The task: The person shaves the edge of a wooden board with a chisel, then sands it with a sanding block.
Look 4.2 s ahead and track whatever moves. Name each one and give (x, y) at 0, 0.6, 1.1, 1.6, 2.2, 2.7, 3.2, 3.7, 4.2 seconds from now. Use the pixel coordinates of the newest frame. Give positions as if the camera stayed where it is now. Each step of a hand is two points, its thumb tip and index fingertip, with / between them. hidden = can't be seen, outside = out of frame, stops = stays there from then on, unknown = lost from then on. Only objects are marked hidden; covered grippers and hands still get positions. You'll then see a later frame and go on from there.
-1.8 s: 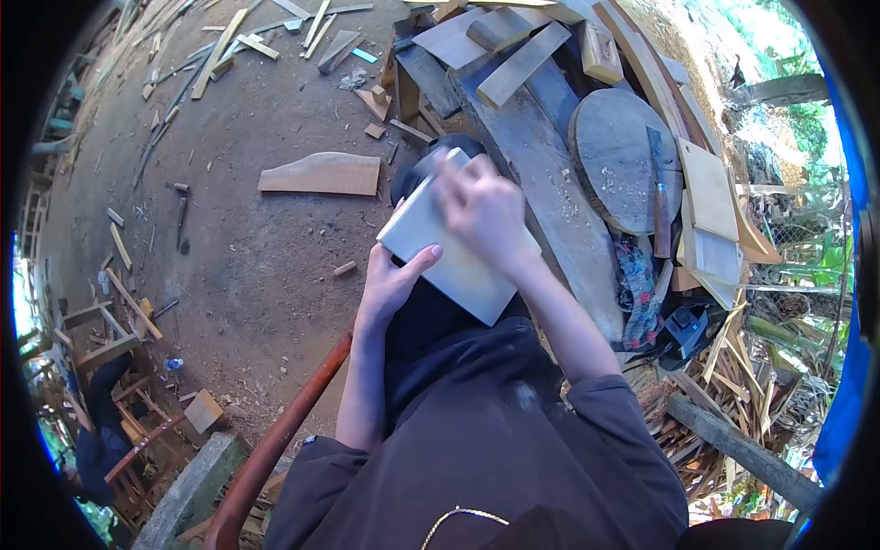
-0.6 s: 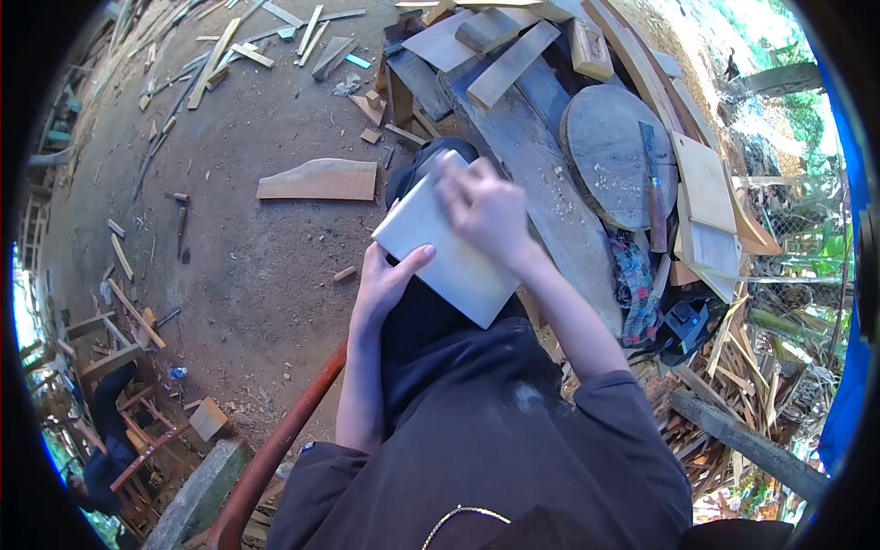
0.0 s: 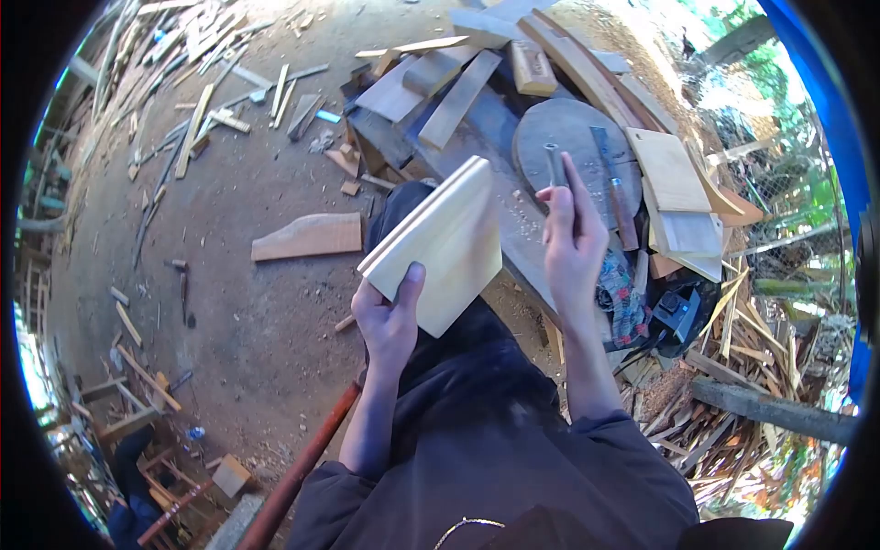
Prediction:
pale wooden board with grooved edge: (440, 245) (554, 189) (565, 196) (566, 205) (585, 213) (576, 209) (574, 210) (594, 209) (595, 228)
folded gray sandpaper block: (555, 168) (561, 198) (614, 160) (619, 166) (624, 183) (633, 173) (620, 183) (584, 246) (647, 191)
left hand: (416, 267)/(406, 251) (542, 207)/(517, 193) (561, 223)/(535, 204) (561, 230)/(536, 209) (578, 236)/(562, 219) (569, 233)/(552, 214) (570, 232)/(550, 214) (575, 244)/(559, 224) (580, 251)/(571, 231)
right hand: (553, 192)/(560, 160) (580, 217)/(587, 174) (609, 177)/(621, 147) (617, 184)/(627, 153) (619, 210)/(623, 174) (604, 222)/(607, 184) (612, 204)/(612, 169) (604, 259)/(603, 215) (635, 197)/(642, 170)

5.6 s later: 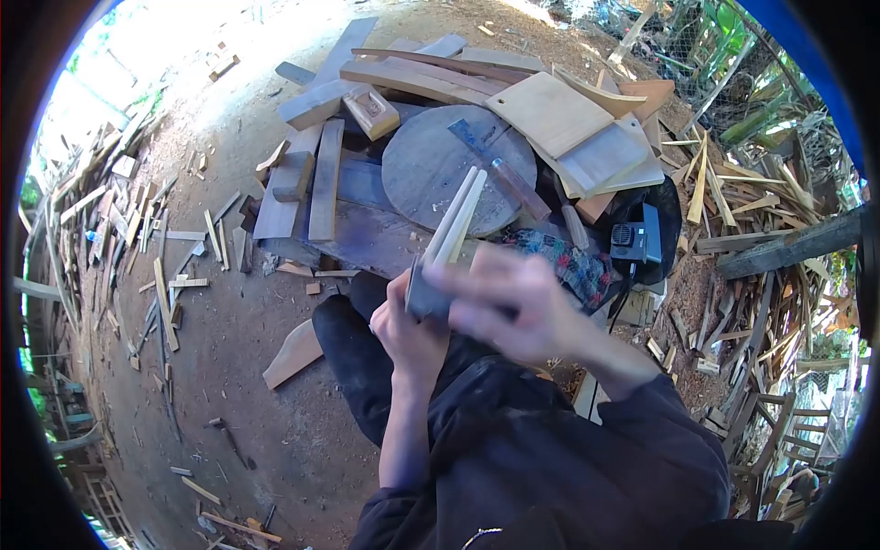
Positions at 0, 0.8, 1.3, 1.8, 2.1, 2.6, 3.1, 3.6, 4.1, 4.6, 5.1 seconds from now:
pale wooden board with grooved edge: (454, 231) (435, 256) (443, 241) (427, 259) (430, 266) (407, 287) (442, 328) (441, 348) (437, 349) (451, 339) (457, 348)
folded gray sandpaper block: (430, 291) (458, 180) (418, 289) (435, 231) (453, 206) (502, 213) (556, 216) (522, 231) (411, 338) (464, 278) (450, 292)
left hand: (449, 277)/(423, 269) (448, 281)/(413, 274) (442, 280)/(410, 275) (432, 291)/(399, 285) (444, 287)/(412, 288) (384, 289)/(355, 283) (416, 319)/(396, 301) (408, 332)/(397, 312) (411, 336)/(393, 316) (420, 319)/(412, 312) (440, 341)/(425, 336)
right hand: (459, 305)/(434, 271) (457, 220)/(449, 183) (446, 302)/(421, 268) (449, 257)/(436, 219) (457, 233)/(450, 195) (481, 239)/(475, 207) (567, 224)/(553, 200) (521, 254)/(521, 212) (414, 363)/(417, 306) (460, 303)/(469, 263) (460, 295)/(457, 266)

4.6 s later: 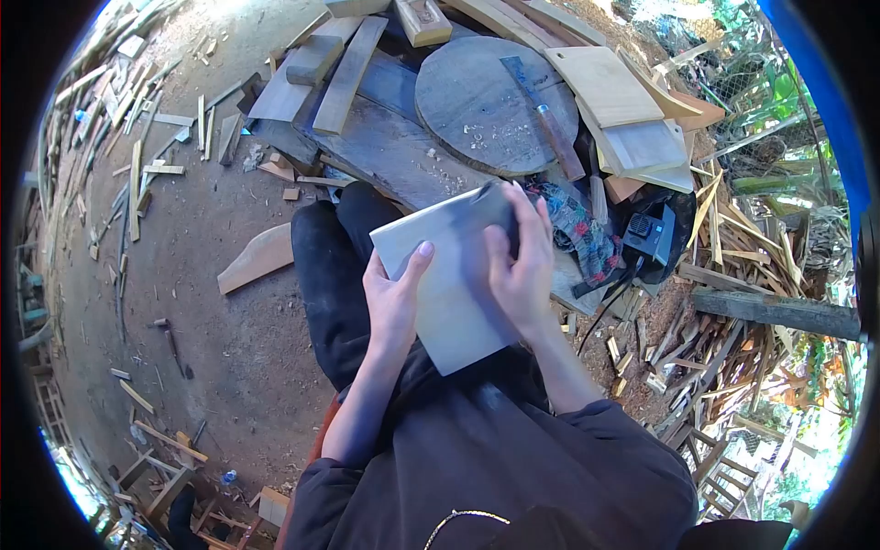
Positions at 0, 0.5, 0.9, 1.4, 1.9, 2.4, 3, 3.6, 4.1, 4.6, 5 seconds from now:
folded gray sandpaper block: (492, 209) (467, 222) (485, 209) (479, 212) (471, 242) (463, 239) (476, 219) (492, 209) (495, 211) (484, 196) (477, 212)
left hand: (425, 243)/(414, 234) (440, 274)/(421, 264) (454, 288)/(429, 279) (452, 286)/(425, 279) (457, 294)/(433, 290) (458, 293)/(433, 289) (458, 293)/(435, 290) (467, 298)/(442, 290) stops
right hand: (478, 236)/(503, 194) (480, 228)/(482, 195) (474, 238)/(473, 205) (469, 234)/(468, 202) (477, 255)/(474, 225) (476, 252)/(463, 226) (484, 230)/(474, 209) (490, 210)/(489, 197) (493, 209)/(497, 200) (488, 199)/(488, 183) (482, 211)/(484, 195)

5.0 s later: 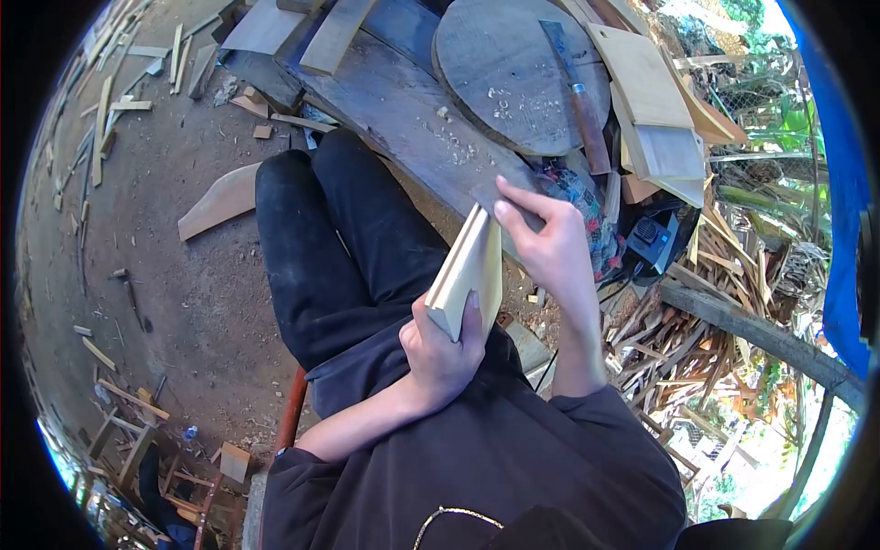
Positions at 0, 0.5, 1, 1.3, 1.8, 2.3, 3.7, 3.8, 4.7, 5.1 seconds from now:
folded gray sandpaper block: (495, 198) (494, 202) (486, 198) (487, 211) (459, 232) (457, 267) (569, 191) (566, 184) (447, 258) (473, 242)
left hand: (473, 295)/(444, 285) (468, 294)/(439, 279) (474, 298)/(442, 292) (470, 293)/(438, 279) (469, 293)/(435, 286) (471, 299)/(439, 283) (457, 285)/(422, 265) (456, 285)/(421, 265) (464, 293)/(430, 273) (472, 293)/(440, 274)
right hand: (503, 200)/(503, 178) (488, 214)/(490, 186) (494, 208)/(489, 183) (493, 222)/(488, 192) (479, 247)/(477, 208) (476, 270)/(469, 228) (564, 204)/(566, 174) (567, 196)/(565, 169) (465, 286)/(452, 243) (486, 270)/(478, 225)

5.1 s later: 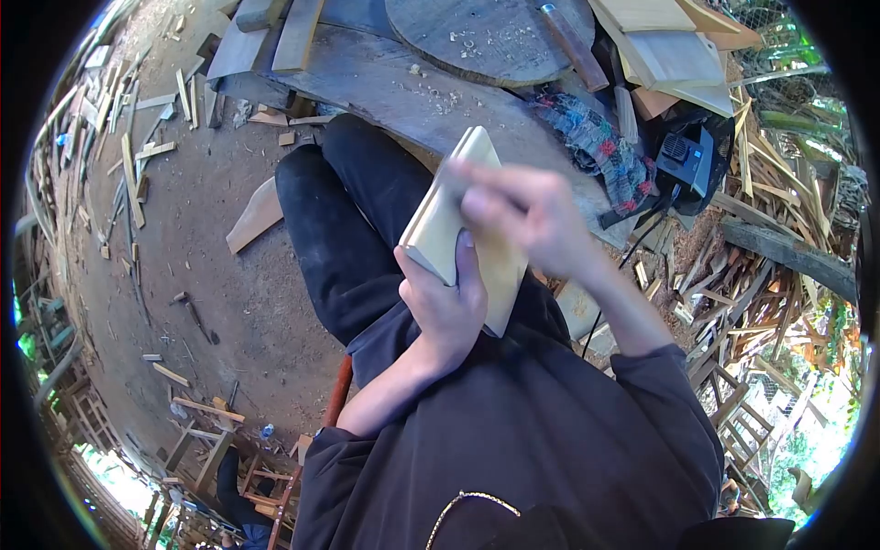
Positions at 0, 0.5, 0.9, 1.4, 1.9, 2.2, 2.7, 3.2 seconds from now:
folded gray sandpaper block: (454, 180) (437, 212) (474, 136) (467, 142) (458, 157) (437, 218) (446, 182) (458, 160)
left hand: (467, 235)/(429, 221) (474, 234)/(431, 220) (470, 232)/(432, 228) (455, 230)/(420, 229) (470, 229)/(437, 226) stops
right hand: (472, 207)/(457, 163) (464, 227)/(442, 184) (479, 158)/(468, 124) (476, 162)/(464, 130) (473, 179)/(458, 145) (463, 231)/(435, 191) (463, 203)/(444, 162) (478, 174)/(461, 137)

